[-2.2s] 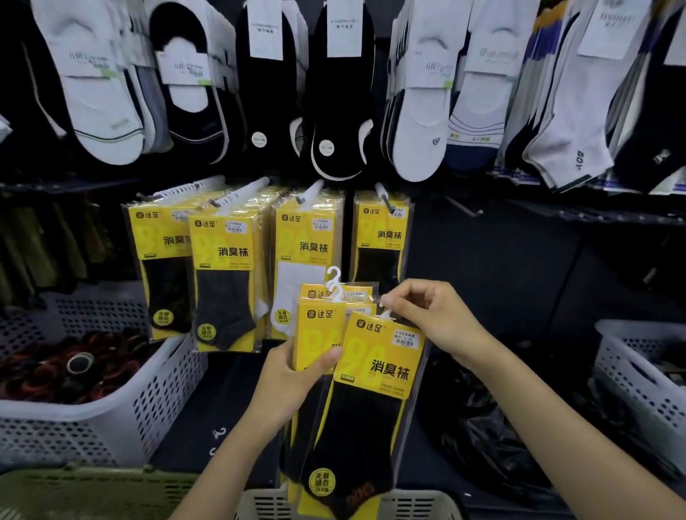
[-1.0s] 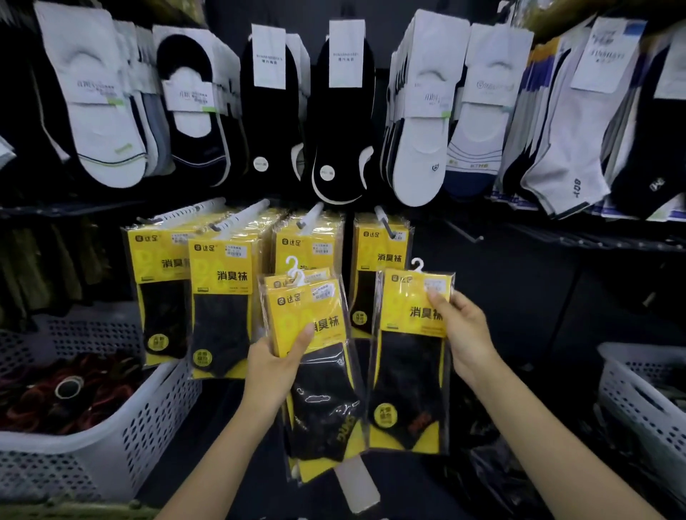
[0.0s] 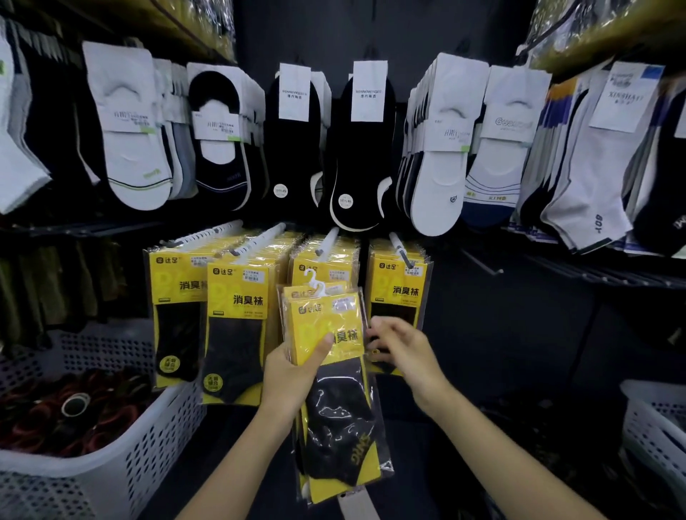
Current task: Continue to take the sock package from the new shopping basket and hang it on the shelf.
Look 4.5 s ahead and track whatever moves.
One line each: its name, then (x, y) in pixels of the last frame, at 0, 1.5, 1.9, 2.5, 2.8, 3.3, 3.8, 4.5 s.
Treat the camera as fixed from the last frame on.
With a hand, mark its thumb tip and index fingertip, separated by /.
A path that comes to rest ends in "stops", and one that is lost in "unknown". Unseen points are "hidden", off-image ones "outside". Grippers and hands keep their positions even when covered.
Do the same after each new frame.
dark sock pack with yellow logo: (338, 397) (395, 319) (389, 316) (389, 316) (389, 316) hidden hidden hidden
black sock pack with red logo and white dot: hidden (310, 404) (342, 417) (422, 349) (403, 340) (398, 325) (404, 280) hidden
white sock pack with green logo: hidden (281, 342) (311, 339) (318, 373) (316, 375) (324, 379) (399, 374) (398, 331)
left hand: (331, 337)/(324, 331) (297, 325)/(305, 331) (334, 336)/(328, 326) (294, 326)/(311, 331) (295, 326)/(310, 331) (306, 332)/(322, 338) (375, 337)/(380, 332) (382, 314)/(366, 302)
right hand: (371, 323)/(366, 324) (420, 307)/(435, 311) (364, 340)/(362, 334) (435, 287)/(431, 282) (418, 285)/(414, 279) (424, 318)/(427, 323) (425, 326)/(417, 332) (419, 298)/(422, 302)

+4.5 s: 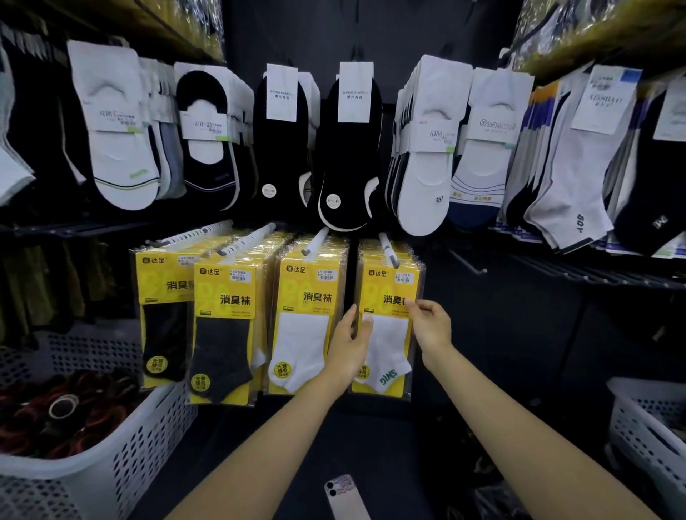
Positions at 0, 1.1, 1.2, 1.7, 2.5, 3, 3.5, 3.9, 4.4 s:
black sock pack with yellow sticker: hidden outside outside outside (346, 475) (370, 464) (408, 413) (401, 348) (387, 320)
black sock pack with red logo: hidden hidden hidden hidden hidden (320, 457) (320, 419) (308, 373) (311, 374)
left hand: (369, 314)/(354, 301) outside outside outside (319, 470)/(320, 458) (357, 427)/(344, 410) (301, 355)/(300, 375) (285, 307)/(257, 344) (289, 308)/(262, 344)
right hand: (406, 298)/(410, 302) outside outside outside outside/(387, 498) (384, 415)/(393, 398) (426, 364)/(428, 361) (414, 307)/(416, 304) (405, 298)/(421, 306)

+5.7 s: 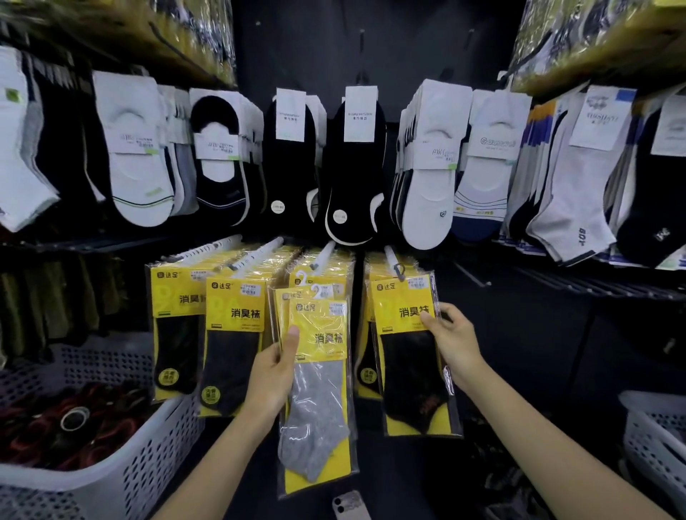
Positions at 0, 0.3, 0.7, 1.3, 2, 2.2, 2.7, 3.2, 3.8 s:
black sock pack with red logo: (414, 354) (398, 346) (393, 343) (393, 343) hidden hidden hidden hidden hidden
plain light grey sock pack: (316, 395) (316, 398) (327, 410) (389, 420) (394, 349) (393, 345) (401, 301) hidden hidden
plain charcoal sock pack: hidden hidden (303, 350) (327, 379) (316, 376) (319, 380) (372, 399) (403, 363) (392, 343)
left hand: (297, 327)/(307, 348) (296, 331)/(309, 354) (314, 336)/(322, 365) (311, 335)/(325, 355) (296, 324)/(299, 360) (300, 331)/(313, 346) (364, 345)/(374, 345) (378, 328)/(373, 314) (369, 339)/(360, 323)
right hand: (420, 313)/(419, 309) (411, 315)/(416, 324) (396, 340)/(397, 343) (416, 353)/(406, 346) (411, 303)/(410, 306) (417, 327)/(427, 333) (389, 349)/(384, 341) (421, 317)/(417, 315) (409, 331)/(414, 337)

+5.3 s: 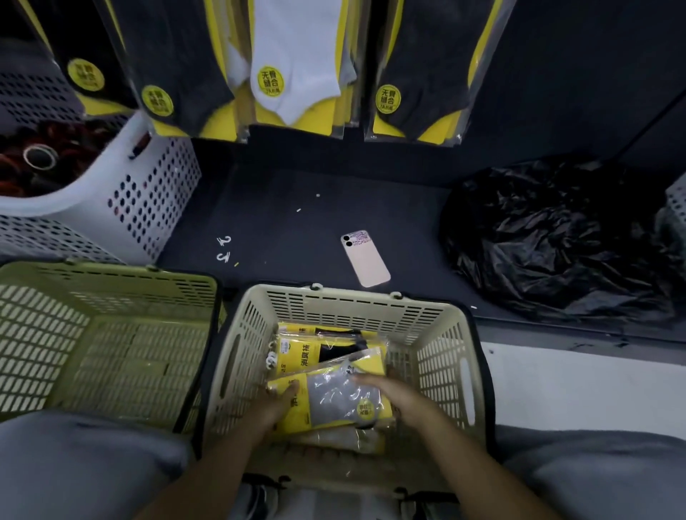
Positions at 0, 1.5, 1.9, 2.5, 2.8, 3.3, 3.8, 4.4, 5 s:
grey sock pack with black logo: (330, 395) hidden hidden hidden hidden outside outside hidden hidden
plain white sock pack: hidden hidden hidden hidden hidden hidden hidden outside (443, 69)
left hand: (297, 379)/(278, 386) (469, 109)/(441, 94) (494, 96)/(468, 65) (490, 75)/(469, 49) (500, 31)/(472, 27) outside outside outside outside
right hand: (349, 376)/(357, 368) (559, 75)/(543, 59) outside outside outside outside outside outside outside

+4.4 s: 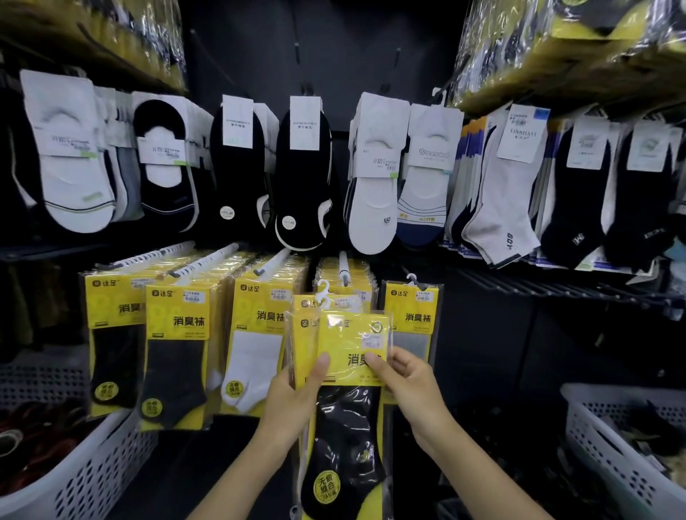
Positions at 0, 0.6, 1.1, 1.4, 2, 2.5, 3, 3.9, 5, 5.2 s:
black sock pack with round badge: (347, 418) (426, 364) (404, 344) (385, 332) (385, 332) (385, 332) hidden hidden hidden hidden
plain white sock pack: (303, 359) (321, 402) (313, 410) (317, 427) (379, 431) (428, 361) (410, 340) (401, 316) hidden hidden
black sock pack with red logo: hidden hidden hidden hidden (308, 428) (313, 422) (315, 421) (420, 400) (417, 339) (417, 339)
dark sock pack with yellow logo: hidden hidden hidden hidden hidden hidden hidden (323, 396) (341, 397) (374, 394)
left hand: (327, 357)/(329, 354) (301, 342)/(315, 345) (293, 349)/(307, 355) (300, 366)/(314, 371) (305, 361)/(307, 391) (304, 351)/(302, 368) (307, 352)/(318, 367) (310, 356)/(322, 359) (334, 355)/(334, 386) (365, 352)/(371, 376)
right hand: (366, 354)/(362, 348) (441, 321)/(436, 319) (429, 324)/(439, 329) (394, 350)/(390, 350) (403, 365)/(397, 362) (444, 311)/(440, 306) (440, 322)/(449, 320) (447, 337)/(444, 333) (425, 327)/(418, 328) (411, 335)/(410, 329)

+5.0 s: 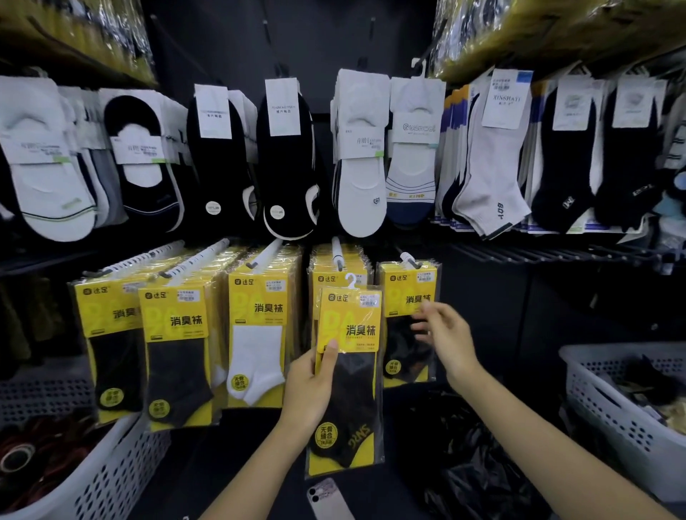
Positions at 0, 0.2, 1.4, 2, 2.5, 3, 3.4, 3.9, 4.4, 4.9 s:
dark sock pack with yellow logo: (346, 380) (379, 374) (409, 323) (410, 313) stops
plain black sock pack: hidden hidden hidden outside outside outside outside (332, 447) (363, 438) (414, 403)
bunch of yellow sock packs: hidden hidden hidden hidden hidden outside outside (299, 474) (315, 438) (336, 406)
left hand: (335, 339)/(339, 370) (365, 334)/(373, 357) (379, 358)/(372, 348) outside outside outside outside (299, 451)/(305, 432) (339, 425)/(331, 402) (328, 367)/(328, 361)
right hand: (424, 304)/(417, 306) (409, 313)/(408, 308) (430, 335)/(446, 330) outside outside outside outside (382, 462)/(371, 459) (369, 397)/(376, 373) (430, 358)/(425, 367)

